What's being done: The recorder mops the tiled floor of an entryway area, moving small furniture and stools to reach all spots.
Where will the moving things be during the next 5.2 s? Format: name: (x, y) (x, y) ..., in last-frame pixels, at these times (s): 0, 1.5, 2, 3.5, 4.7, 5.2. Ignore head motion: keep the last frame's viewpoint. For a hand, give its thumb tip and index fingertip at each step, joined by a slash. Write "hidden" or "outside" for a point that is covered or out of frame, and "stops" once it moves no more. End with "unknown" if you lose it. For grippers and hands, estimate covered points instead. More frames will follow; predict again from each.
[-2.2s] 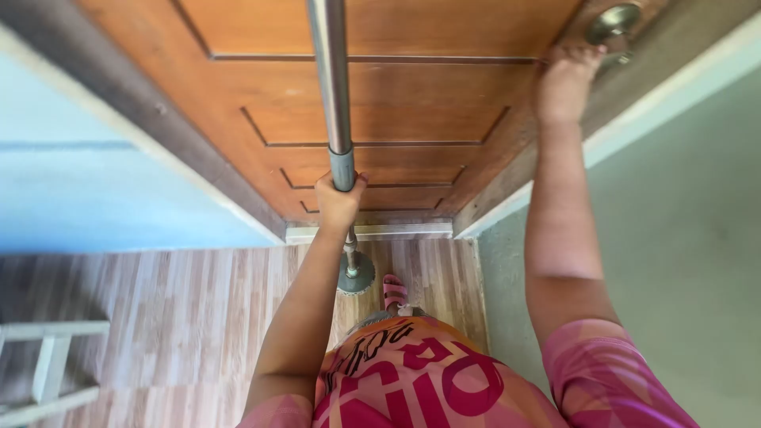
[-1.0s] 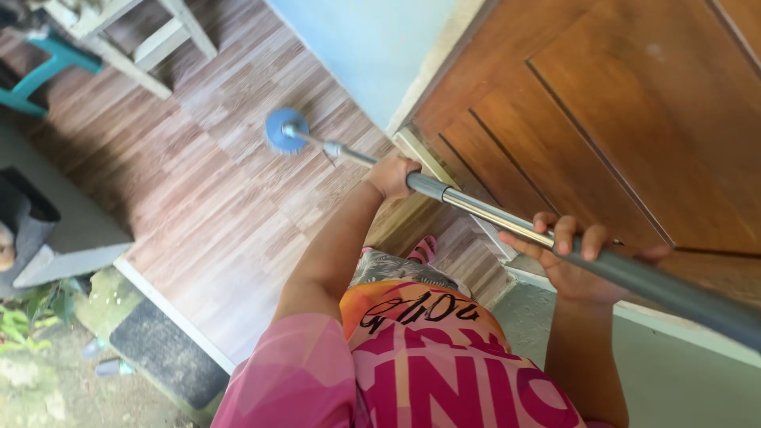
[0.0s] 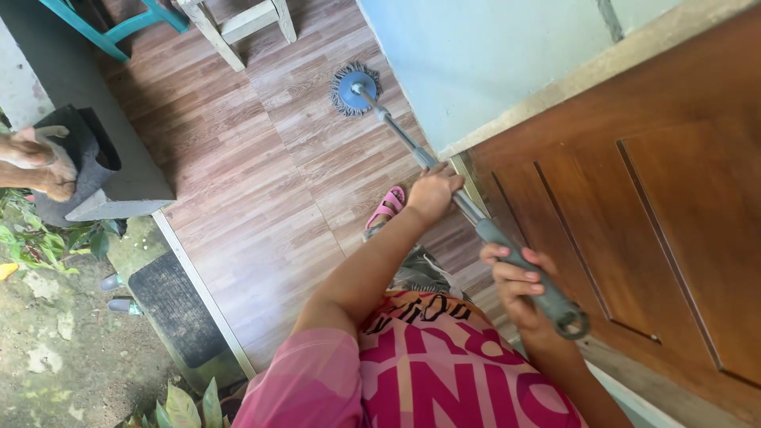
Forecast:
spin mop with blue head and grey handle: (426, 160) (438, 69) outside (407, 69) (415, 91) (417, 121)
left hand: (455, 190)/(460, 185) (486, 123)/(467, 122) (442, 23)/(441, 21) (426, 132)/(430, 122) (433, 162)/(438, 145) (448, 210)/(455, 195)
right hand: (532, 253)/(501, 248) (528, 167)/(490, 149) (473, 40)/(453, 34) (460, 168)/(448, 144) (472, 192)/(453, 182) (463, 234)/(449, 207)

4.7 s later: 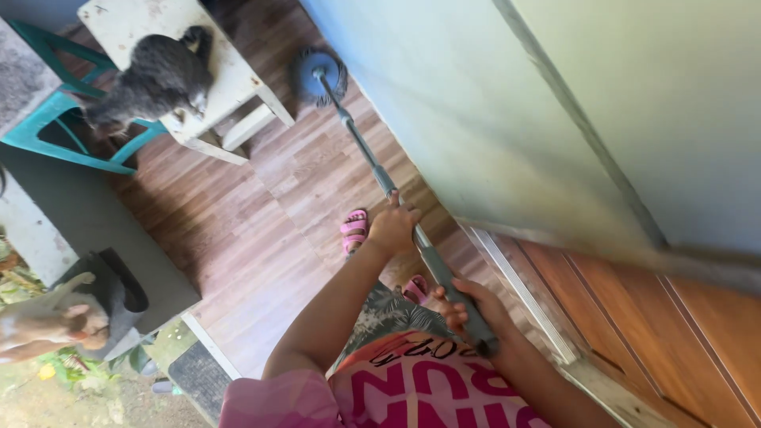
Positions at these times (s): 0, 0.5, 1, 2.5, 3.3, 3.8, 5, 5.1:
spin mop with blue head and grey handle: (383, 180) (388, 214) (395, 195) (365, 87) (408, 222) (358, 119) (392, 165) (398, 177)
left hand: (415, 239)/(417, 221) (436, 293)/(440, 278) (431, 258)/(432, 247) (393, 249)/(383, 242) (425, 288)/(421, 285) (402, 263)/(395, 253) (452, 218)/(418, 208) (464, 232)/(425, 218)
right hand: (453, 281)/(436, 265) (452, 328)/(435, 291) (452, 293)/(441, 266) (422, 162)/(417, 138) (479, 324)/(470, 284) (432, 193)/(420, 167) (454, 254)/(448, 221) (470, 270)/(465, 234)

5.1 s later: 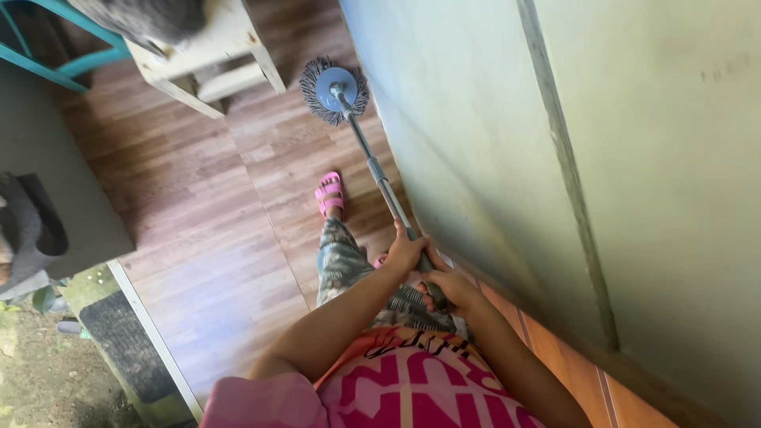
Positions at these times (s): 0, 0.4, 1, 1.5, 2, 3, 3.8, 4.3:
spin mop with blue head and grey handle: (376, 170) (376, 185) (353, 18) (359, 27) (388, 153) (364, 42) (372, 70) (387, 151)
left hand: (427, 239)/(393, 218) (421, 250)/(393, 225) (382, 85)/(362, 65) (382, 100)/(365, 77) (423, 230)/(399, 202) (352, 187)/(344, 186) (372, 207)/(371, 202) (438, 253)/(446, 238)
right hand: (423, 273)/(427, 239) (426, 284)/(421, 256) (386, 94)/(385, 80) (386, 106)/(385, 97) (426, 256)/(421, 241) (399, 130)/(396, 119) (407, 169)/(412, 149) (442, 270)/(435, 243)

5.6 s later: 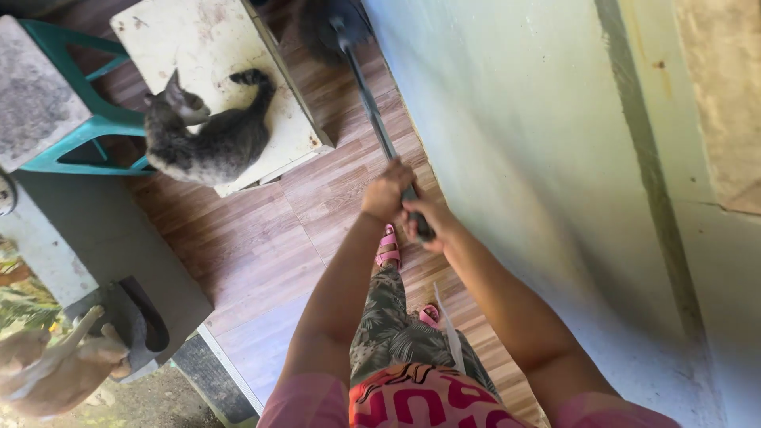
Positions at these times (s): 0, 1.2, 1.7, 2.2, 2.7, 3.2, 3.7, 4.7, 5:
spin mop with blue head and grey handle: (372, 109) (411, 322) (415, 277) (364, 86) (353, 103) (408, 225) (434, 270) (291, 129) (328, 146)
left hand: (405, 187)/(412, 176) (457, 426)/(462, 415) (426, 354)/(430, 325) (412, 305)/(398, 274) (404, 336)/(387, 308) (431, 357)/(419, 319) (475, 373)/(474, 330) (399, 384)/(376, 353) (401, 389)/(381, 358)
right hand: (405, 202)/(408, 178) outside/(470, 427) (450, 410)/(457, 364) (438, 211)/(430, 168) (442, 218)/(429, 170) (474, 341)/(470, 290) (489, 370)/(487, 331) (371, 213)/(370, 176) (416, 222)/(410, 188)

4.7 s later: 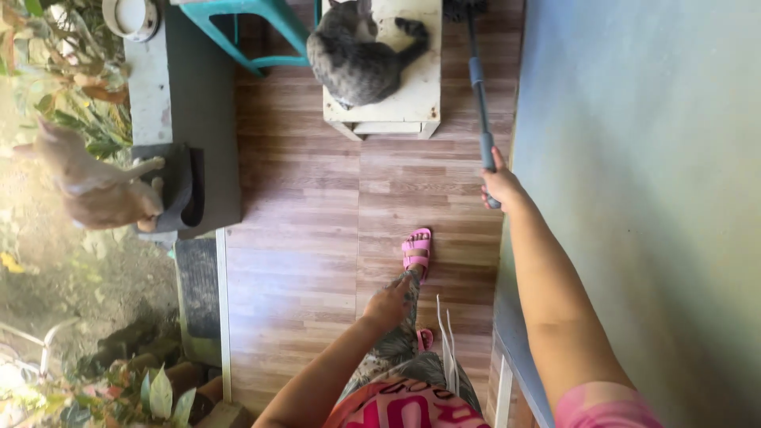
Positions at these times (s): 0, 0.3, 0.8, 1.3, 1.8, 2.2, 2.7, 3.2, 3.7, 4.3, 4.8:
spin mop with blue head and grey handle: (476, 74) (486, 103) (492, 229) (479, 247) (481, 159) (483, 120) (473, 218) (412, 347) (344, 330) (351, 320) (432, 269)
left hand: (410, 303)/(406, 272) (409, 307)/(406, 278) (426, 324)/(436, 296) (431, 337)/(447, 310) (390, 324)/(394, 293) (388, 325)/(390, 295) (400, 334)/(413, 307) outside (375, 397)/(393, 388) (386, 383)/(397, 371) (420, 335)/(439, 324)
right hand: (481, 167)/(495, 145) (505, 197)/(516, 173) (477, 337)/(497, 317) (464, 354)/(472, 330) (496, 252)/(500, 231) (497, 214)/(500, 193) (467, 332)/(476, 308) outside outside outside (411, 373)/(430, 349)

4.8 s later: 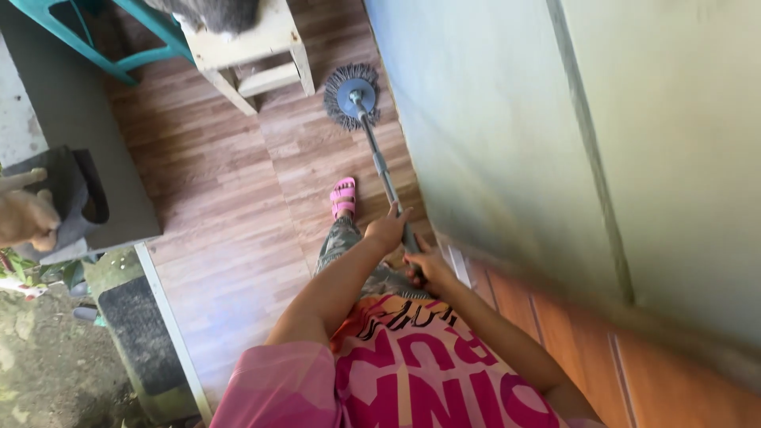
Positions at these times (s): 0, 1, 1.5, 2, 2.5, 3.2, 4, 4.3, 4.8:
spin mop with blue head and grey handle: (380, 164) (392, 50) (424, 156) (384, 182) (333, 189) (156, 278) (166, 257) (266, 229) (405, 208)
left hand: (400, 229)/(411, 212) (351, 253)/(333, 235) (366, 251)/(353, 226) (395, 271)/(410, 225) (359, 282)/(368, 258) (245, 331)/(240, 308) (260, 275)/(243, 267) (351, 260)/(349, 253) (447, 272)/(449, 262)
right hand: (408, 256)/(414, 233) (443, 125)/(438, 101) (464, 239)/(465, 214) (416, 271)/(424, 245) (362, 296)/(368, 256) (252, 351)/(251, 306) (251, 323)/(257, 312) (374, 302)/(384, 296) (456, 329)/(468, 331)

